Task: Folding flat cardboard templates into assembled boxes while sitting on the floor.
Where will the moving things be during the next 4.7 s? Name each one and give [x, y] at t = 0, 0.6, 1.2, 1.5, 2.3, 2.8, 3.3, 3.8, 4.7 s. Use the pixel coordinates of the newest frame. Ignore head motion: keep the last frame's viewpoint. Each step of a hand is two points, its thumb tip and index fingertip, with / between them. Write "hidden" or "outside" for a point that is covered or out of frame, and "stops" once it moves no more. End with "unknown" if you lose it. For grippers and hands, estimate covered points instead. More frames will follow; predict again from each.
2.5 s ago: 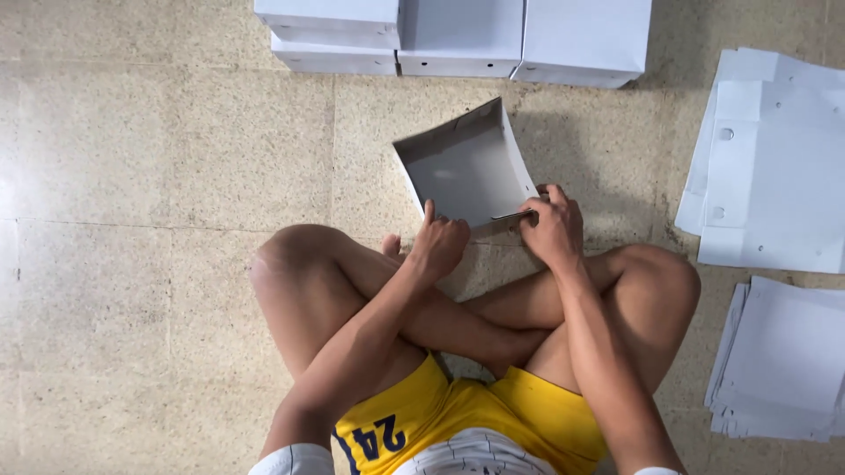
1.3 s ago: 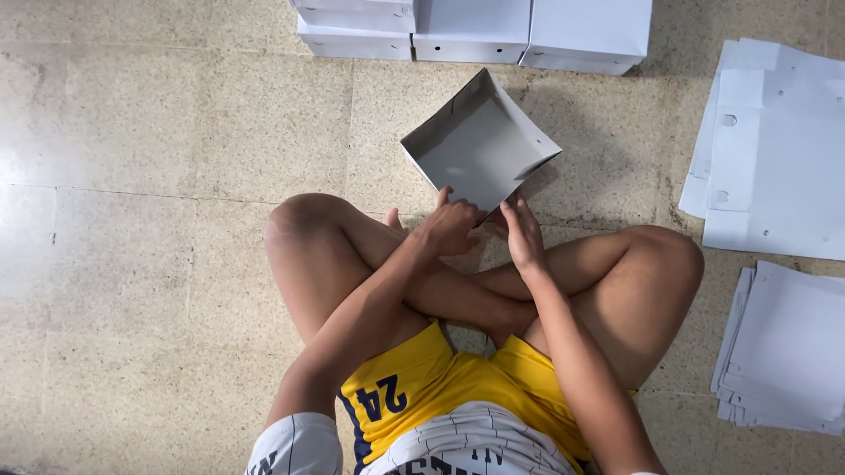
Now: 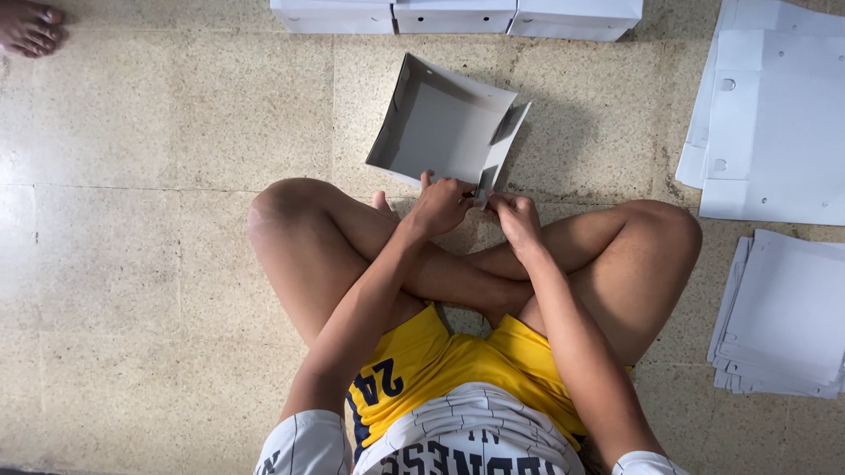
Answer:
open white cardboard box with gray interior: [446, 129] [448, 125] [446, 124] [445, 125] [444, 126] [438, 131] [440, 124] [439, 123] [436, 114]
left hand: [476, 199]/[473, 188] [471, 192]/[472, 188] [469, 191]/[471, 186] [468, 192]/[470, 187] [466, 193]/[468, 191] [464, 191]/[467, 187] [465, 188]/[466, 184] [467, 185]/[470, 177] [466, 180]/[467, 172]

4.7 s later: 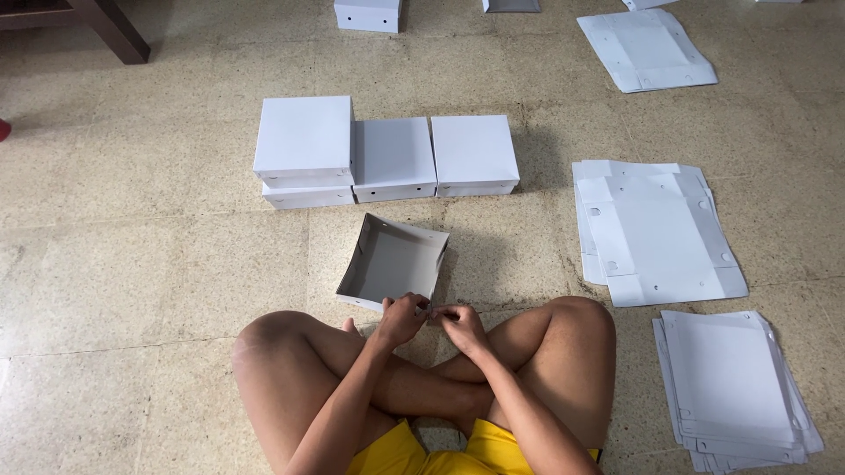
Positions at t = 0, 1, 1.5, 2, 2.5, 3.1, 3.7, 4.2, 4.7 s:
open white cardboard box with gray interior: [395, 261] [398, 269] [398, 270] [401, 270] [405, 268] [420, 270] [413, 274] [408, 269] [406, 269]
left hand: [425, 310]/[426, 305] [428, 318]/[429, 313] [429, 318]/[428, 318] [434, 320]/[431, 324] [437, 322]/[429, 327] [428, 334]/[423, 333] [449, 307]/[456, 302] [452, 287]/[456, 288] [448, 286]/[458, 279]
right hand: [436, 319]/[432, 318] [433, 321]/[435, 320] [431, 321]/[434, 324] [439, 329]/[436, 326] [443, 329]/[438, 326] [485, 299]/[500, 273] [468, 293]/[476, 285] [459, 281]/[468, 276] [467, 286]/[467, 292]

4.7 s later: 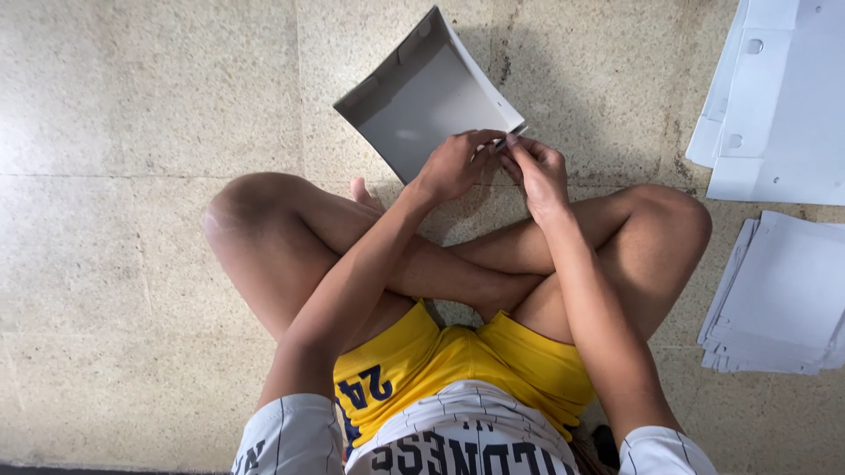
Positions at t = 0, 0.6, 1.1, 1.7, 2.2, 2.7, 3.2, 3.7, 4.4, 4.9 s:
open white cardboard box with gray interior: [428, 106] [424, 114] [424, 116] [417, 120] [419, 125] [416, 128] [417, 124] [416, 120] [417, 128] [416, 131]
left hand: [486, 145]/[501, 132] [486, 152]/[496, 137] [483, 156]/[494, 142] [483, 158]/[496, 139] [488, 158]/[499, 142] [481, 157]/[495, 143] [480, 157]/[494, 143] [481, 155]/[499, 141] [479, 156]/[495, 140] [489, 163]/[499, 141]
right hand: [510, 139]/[508, 145] [507, 146]/[507, 149] [504, 151]/[502, 155] [504, 152]/[501, 157] [500, 152]/[498, 160] [499, 151]/[497, 159] [499, 147]/[501, 156] [504, 147]/[503, 151] [501, 149]/[502, 155] [497, 151]/[499, 146]

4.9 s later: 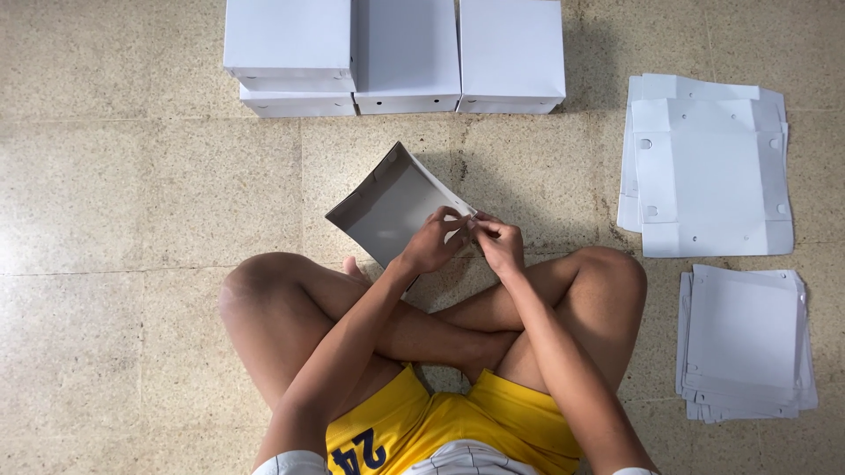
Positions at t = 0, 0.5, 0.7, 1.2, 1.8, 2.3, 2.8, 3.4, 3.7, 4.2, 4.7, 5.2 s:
open white cardboard box with gray interior: [399, 214] [403, 211] [404, 210] [426, 195] [427, 193] [431, 186] stops
left hand: [461, 233]/[467, 216] [449, 234]/[464, 219] [451, 237]/[465, 229] [448, 242]/[452, 233] [400, 251]/[403, 250] [408, 237]/[408, 241] [407, 239]/[413, 241] [410, 242]/[416, 236] [414, 242]/[423, 226] [403, 240]/[410, 238] [416, 235]/[424, 206] [406, 236]/[396, 221]
right hand: [468, 225]/[469, 222] [467, 225]/[480, 202] [470, 230]/[469, 214] [474, 242]/[475, 238] [474, 243]/[475, 242] [477, 242]/[474, 235] [476, 241]/[476, 237] [475, 241]/[477, 238] [475, 241]/[472, 227] [476, 242]/[474, 239] [476, 243]/[482, 201] [471, 241]/[476, 237]

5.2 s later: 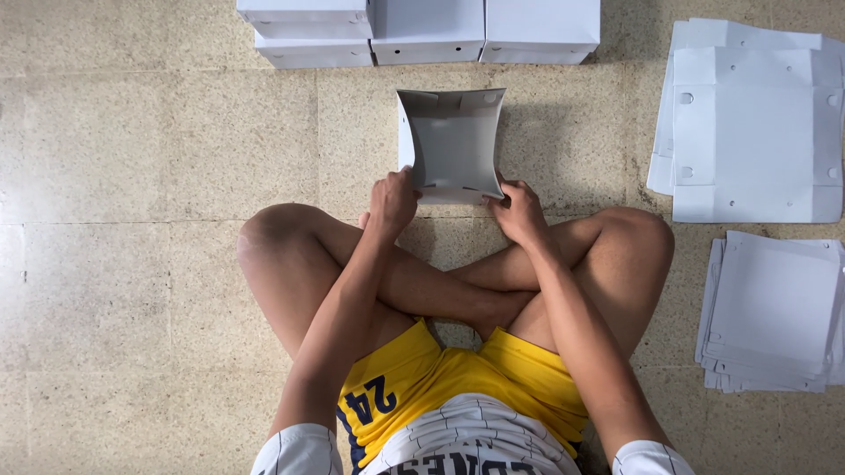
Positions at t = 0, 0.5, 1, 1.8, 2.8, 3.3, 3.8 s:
left hand: [420, 197]/[410, 181] [421, 200]/[399, 164] [421, 195]/[411, 168] [421, 196]/[409, 166] [416, 191]/[412, 170] [424, 201]/[404, 157] [423, 190]/[419, 168]
right hand: [486, 203]/[492, 200] [480, 203]/[505, 169] [484, 198]/[495, 165] [481, 199]/[495, 170] [488, 195]/[494, 169] [481, 201]/[502, 172] [487, 195]/[491, 185]

